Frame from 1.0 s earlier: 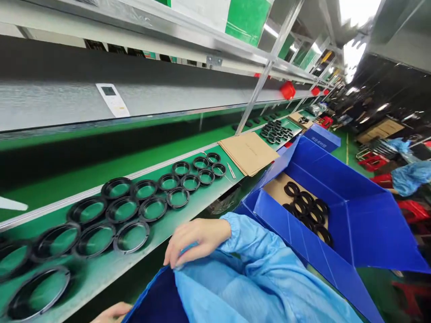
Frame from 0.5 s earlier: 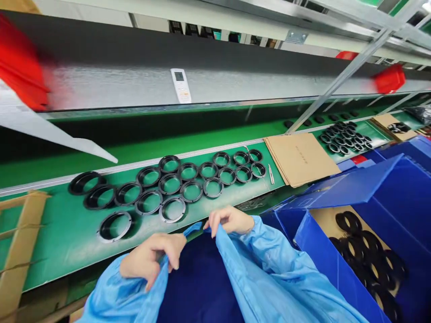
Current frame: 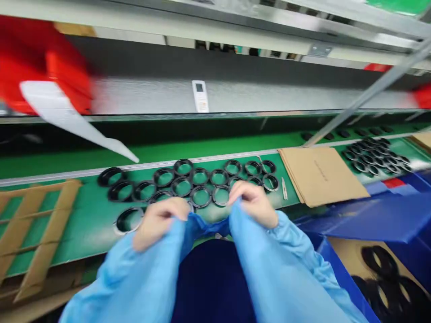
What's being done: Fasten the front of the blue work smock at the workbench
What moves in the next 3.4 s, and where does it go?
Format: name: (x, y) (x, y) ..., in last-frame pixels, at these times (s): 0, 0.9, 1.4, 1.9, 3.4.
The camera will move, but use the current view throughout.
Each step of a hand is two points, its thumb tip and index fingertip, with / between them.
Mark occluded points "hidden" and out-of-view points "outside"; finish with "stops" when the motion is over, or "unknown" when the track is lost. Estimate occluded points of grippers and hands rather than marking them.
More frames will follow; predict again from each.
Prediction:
white label strip: (67, 118) (67, 118) (61, 133) hidden (55, 128)
right hand: (247, 213)/(242, 212) (160, 235)/(160, 236) (86, 147)/(93, 146) unknown

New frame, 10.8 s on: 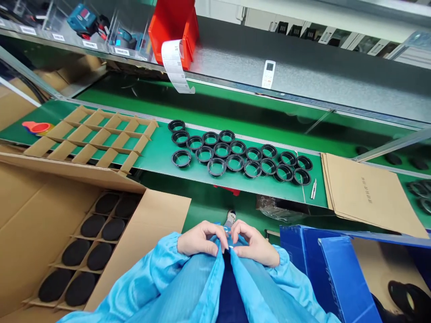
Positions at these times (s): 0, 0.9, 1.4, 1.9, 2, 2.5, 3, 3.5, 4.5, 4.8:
left hand: (220, 252)/(226, 249) (222, 259)/(226, 249) (234, 238)/(230, 237) (232, 235)/(227, 229) (232, 235)/(227, 229) (227, 239)/(225, 235) (221, 242)/(219, 238) (215, 247)/(215, 242) (195, 265)/(198, 262) (183, 267)/(186, 264)
right hand: (232, 257)/(234, 245) (227, 249)/(230, 248) (232, 243)/(233, 237) (231, 237)/(233, 232) (230, 236)/(233, 235) (226, 236)/(229, 234) (218, 246)/(221, 243) (216, 249)/(220, 247) (211, 246)/(214, 244) (209, 243)/(210, 244)

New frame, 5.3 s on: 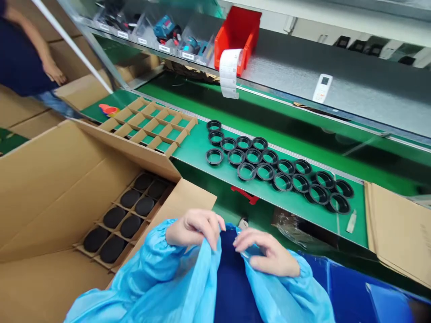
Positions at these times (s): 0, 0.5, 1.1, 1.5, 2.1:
left hand: (209, 246)/(216, 254) (172, 250)/(182, 247) (231, 251)/(228, 252) (237, 246)/(239, 246) (253, 238)/(248, 230)
right hand: (249, 264)/(236, 252) (255, 251)/(255, 252) (241, 252)/(245, 246) (254, 251)/(248, 247) (248, 254)/(249, 249)

